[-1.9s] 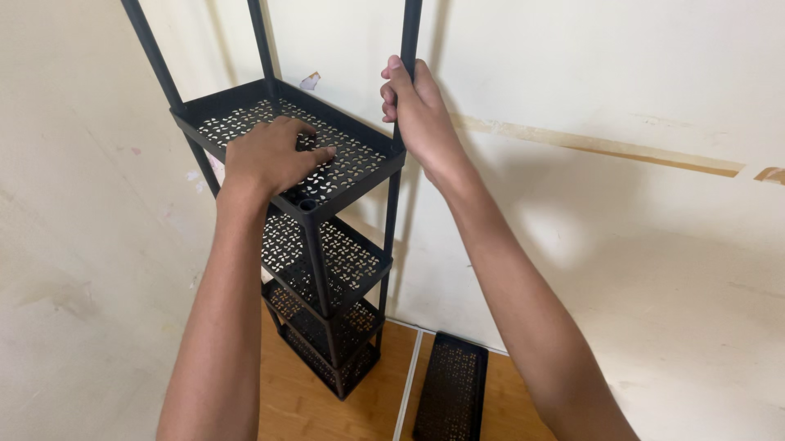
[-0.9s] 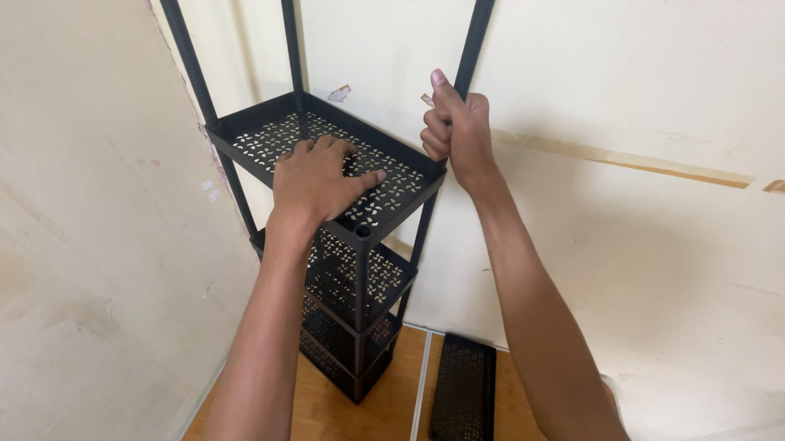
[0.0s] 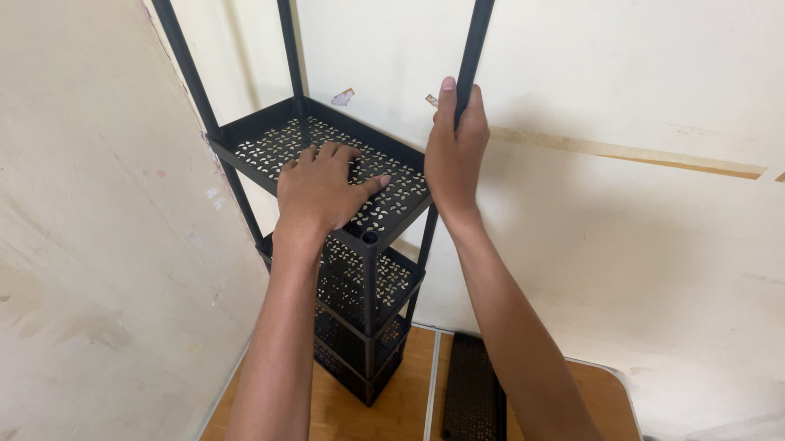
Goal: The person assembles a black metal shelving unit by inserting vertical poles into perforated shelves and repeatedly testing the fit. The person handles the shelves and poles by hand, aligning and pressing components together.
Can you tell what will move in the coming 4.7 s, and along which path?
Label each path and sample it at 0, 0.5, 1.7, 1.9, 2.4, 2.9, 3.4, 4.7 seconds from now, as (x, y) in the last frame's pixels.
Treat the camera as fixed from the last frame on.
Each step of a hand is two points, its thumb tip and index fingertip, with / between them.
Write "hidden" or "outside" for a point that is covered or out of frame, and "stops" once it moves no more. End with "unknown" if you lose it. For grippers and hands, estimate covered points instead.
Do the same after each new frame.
black tiered shelving unit: (350, 255) (351, 258) (342, 252) (341, 246) (334, 251) (330, 248) (329, 249) (334, 261)
black pole: (470, 71) (468, 80) (467, 48) (480, 39) (470, 26) (460, 24) (460, 23) (455, 56)
left hand: (389, 182)/(353, 157) (390, 183)/(353, 159) (381, 155)/(368, 136) (237, 91)/(143, 52) (162, 55)/(147, 110) (67, 3)/(109, 90) outside (99, 86)/(143, 146)
right hand: (449, 84)/(439, 113) (446, 85)/(447, 129) (450, 67)/(443, 84) (459, 49)/(452, 55) (437, 23)/(456, 62) (439, 3)/(459, 41) outside (423, 98)/(439, 127)

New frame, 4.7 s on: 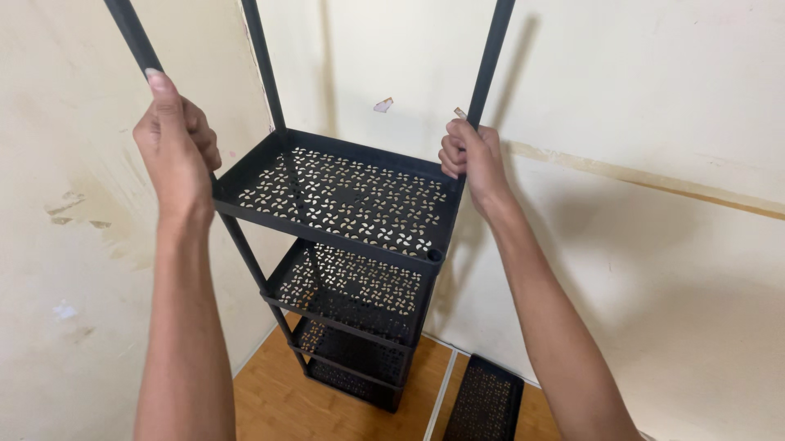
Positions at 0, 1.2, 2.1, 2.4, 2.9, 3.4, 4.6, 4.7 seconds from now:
black tiered shelving unit: (346, 263) (354, 266) (390, 282) stops
black pole: (486, 76) (490, 93) (634, 20) stops
black pole: hidden hidden hidden hidden (546, 440) (538, 433) (536, 333) (538, 314)
left hand: (152, 80)/(184, 134) (226, 163)/(174, 110) (564, 311)/(579, 298) (551, 378)/(556, 361) (526, 433)/(522, 410) outside/(524, 429) (544, 331)/(536, 305) (547, 315)/(538, 284)
right hand: (450, 115)/(464, 145) (454, 170)/(473, 130) (622, 330)/(621, 303) (610, 385)/(611, 360) (565, 440)/(564, 416) outside/(542, 427) (551, 340)/(551, 303) (551, 322)/(552, 283)

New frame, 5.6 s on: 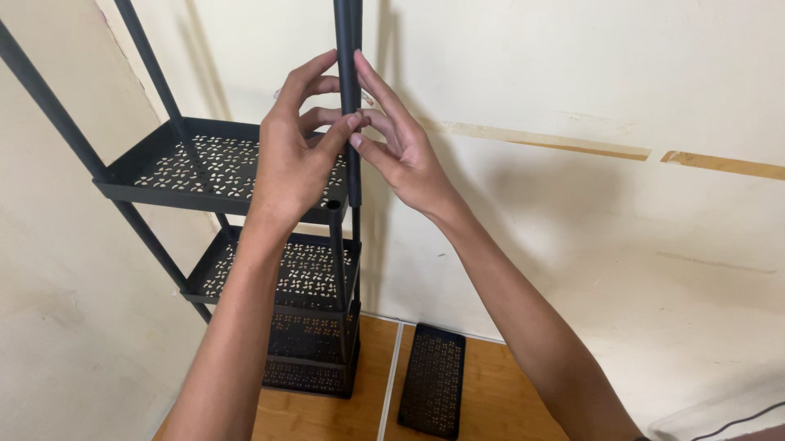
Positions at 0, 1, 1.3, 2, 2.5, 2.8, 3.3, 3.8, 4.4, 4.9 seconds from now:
black tiered shelving unit: (288, 251) (288, 251) (288, 251) (288, 251) (280, 239) (278, 236) (284, 235) stops
black pole: (350, 92) (335, 92) (327, 84) (343, 77) (348, 56) (357, 56) (358, 54) (354, 40) stops
left hand: (354, 121)/(336, 53) (339, 134)/(325, 75) (338, 134)/(330, 85) (355, 130)/(347, 92) (272, 134)/(271, 114) (285, 162)/(258, 114) (280, 157)/(260, 134) (279, 159)/(259, 140) (279, 157)/(257, 139) (272, 152)/(254, 138)
right hand: (349, 140)/(366, 60) (345, 166)/(349, 108) (363, 152)/(351, 142) (366, 161)/(345, 150) (365, 132)/(346, 141) (368, 108)/(343, 136) outside outside outside outside

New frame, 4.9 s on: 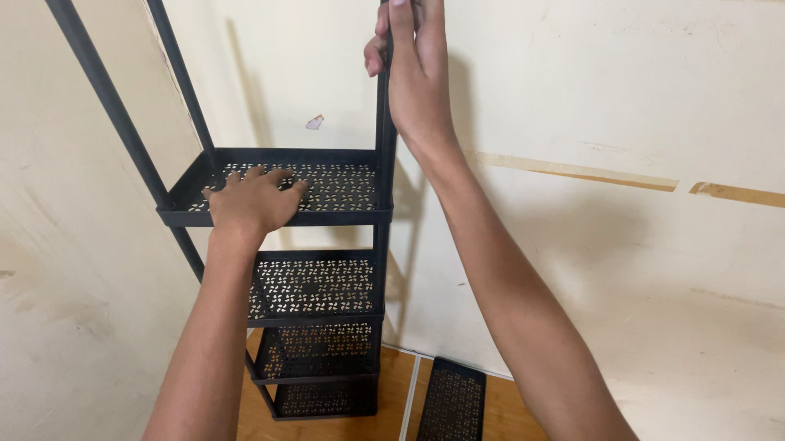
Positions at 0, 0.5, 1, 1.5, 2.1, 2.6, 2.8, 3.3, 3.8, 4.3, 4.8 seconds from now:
black pole: (389, 92) (390, 94) (399, 91) (396, 89) (400, 92) (402, 93) (406, 93) (403, 82) (399, 85) (405, 93) (397, 92)
left hand: (301, 185)/(283, 172) (295, 183)/(279, 173) (300, 183)/(281, 177) (294, 176)/(272, 171) (295, 174)/(266, 180) (297, 172)/(271, 179) stops
right hand: outside/(383, 8) (378, 85)/(369, 115) (413, 71)/(398, 120) (406, 83)/(375, 82) (383, 95)/(377, 128) (396, 87)/(397, 135) (407, 82)/(403, 129) (411, 78)/(386, 93) outside/(382, 23) outside/(421, 32) (412, 20)/(377, 36)

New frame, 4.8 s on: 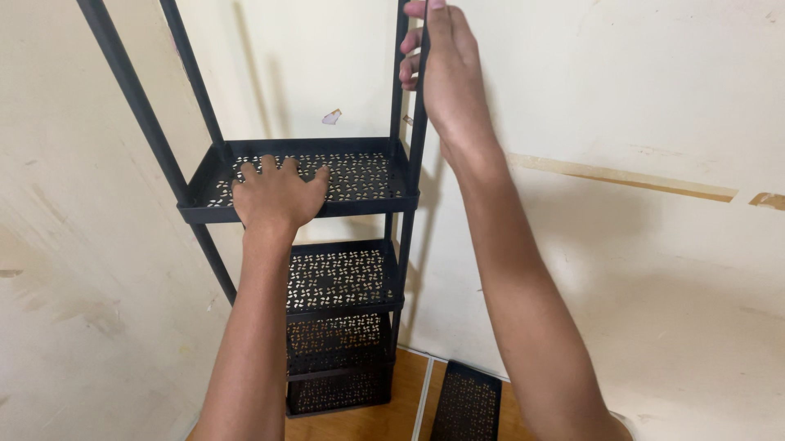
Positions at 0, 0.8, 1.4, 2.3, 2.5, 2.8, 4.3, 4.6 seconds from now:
black tiered shelving unit: (326, 255) (325, 256) (325, 254) (324, 255) (327, 259) (320, 256) (299, 244) (273, 255)
black pole: (422, 83) (423, 88) (426, 89) (436, 80) (432, 90) (430, 93) (431, 89) (428, 100)
left hand: (319, 174)/(288, 168) (318, 172)/(286, 169) (322, 171)/(290, 169) (321, 174)/(293, 171) (323, 173)/(294, 169) (322, 176)/(292, 168) (206, 135)/(169, 101) (121, 99)/(135, 118)
right hand: (441, 5)/(403, 24) (410, 96)/(394, 129) (408, 104)/(432, 138) (412, 115)/(427, 152) (409, 120)/(428, 152) (408, 117)/(422, 152) (404, 113)/(413, 152) (426, 92)/(407, 122)

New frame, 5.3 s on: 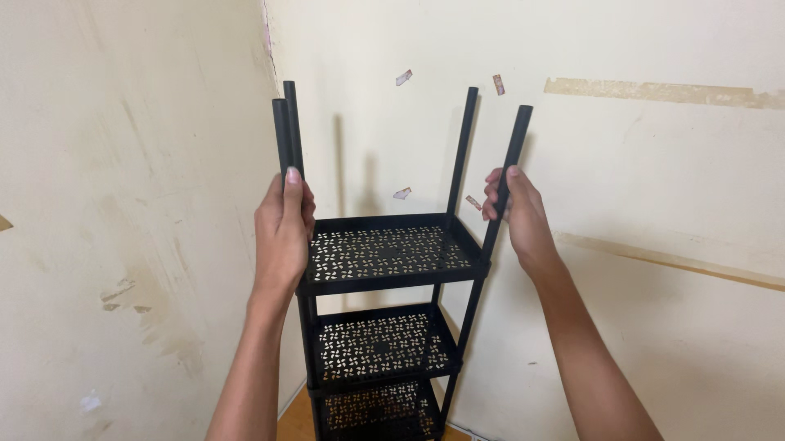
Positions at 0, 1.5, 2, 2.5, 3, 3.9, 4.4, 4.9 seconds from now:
black tiered shelving unit: (383, 312) (385, 314) (385, 315) (383, 319) (383, 319) (388, 321) (389, 323) (389, 328)
left hand: (290, 169)/(309, 207) (273, 178)/(294, 224) (280, 180)/(304, 215) (279, 199)/(297, 239) (374, 251)/(358, 229) (389, 258)/(368, 250) stops
right hand: (517, 165)/(489, 184) (513, 184)/(482, 202) (507, 193)/(483, 208) (507, 199)/(485, 215) (501, 198)/(481, 217) (479, 194)/(494, 235) (506, 183)/(484, 200) (514, 159)/(493, 198)

